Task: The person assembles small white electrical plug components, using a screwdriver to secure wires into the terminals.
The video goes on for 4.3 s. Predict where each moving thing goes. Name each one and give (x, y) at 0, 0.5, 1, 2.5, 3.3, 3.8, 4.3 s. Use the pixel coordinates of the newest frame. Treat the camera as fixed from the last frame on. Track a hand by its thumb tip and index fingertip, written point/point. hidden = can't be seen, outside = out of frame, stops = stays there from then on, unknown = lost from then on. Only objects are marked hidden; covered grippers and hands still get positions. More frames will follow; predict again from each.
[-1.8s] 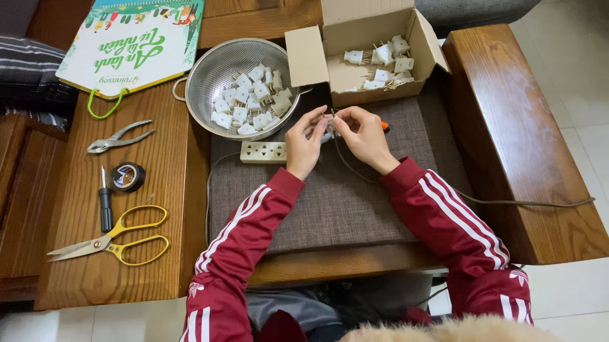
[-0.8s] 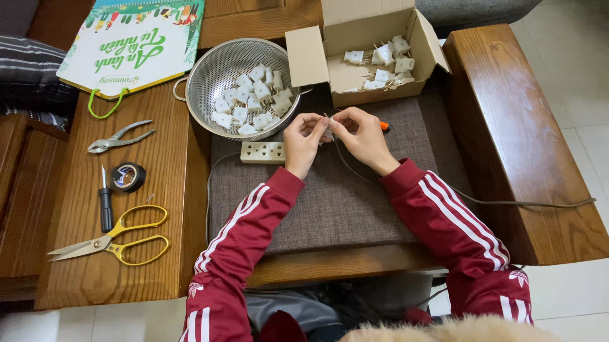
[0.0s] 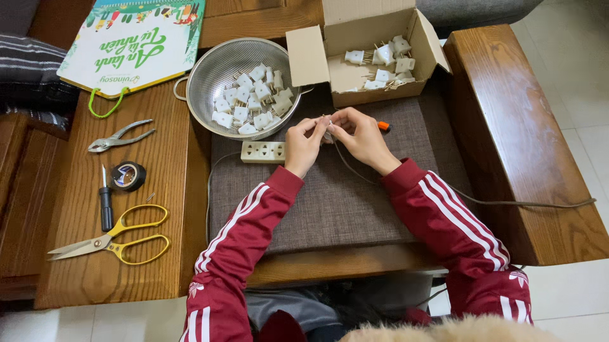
white plug cover half: (325, 138) (325, 138) (325, 138) (325, 138) (336, 134) (342, 132) (330, 127)
right hand: (331, 128)/(331, 120) (331, 127)/(332, 116) (328, 131)/(330, 130) (330, 127)/(327, 132) (335, 147)/(340, 135) (342, 139)/(341, 124) (327, 133)/(326, 117)

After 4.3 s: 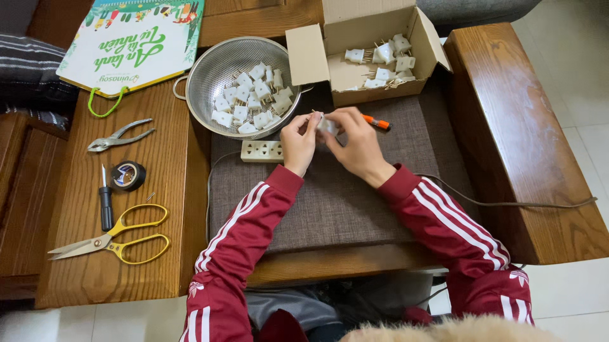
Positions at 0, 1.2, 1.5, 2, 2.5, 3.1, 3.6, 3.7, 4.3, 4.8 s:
left hand: (319, 113)/(322, 117) (327, 117)/(328, 110) (326, 118)/(326, 106) (327, 120)/(327, 107) (315, 112)/(320, 103) (318, 115)/(322, 108) (321, 119)/(320, 109) (324, 121)/(320, 108) (331, 129)/(329, 107) (333, 129)/(329, 107)
right hand: (326, 132)/(326, 116) (332, 126)/(330, 114) (329, 129)/(328, 119) (330, 128)/(325, 127) (339, 116)/(333, 118) (337, 139)/(339, 139) (339, 128)/(340, 127) (339, 121)/(340, 120) (334, 126)/(336, 122) (334, 125)/(337, 121)

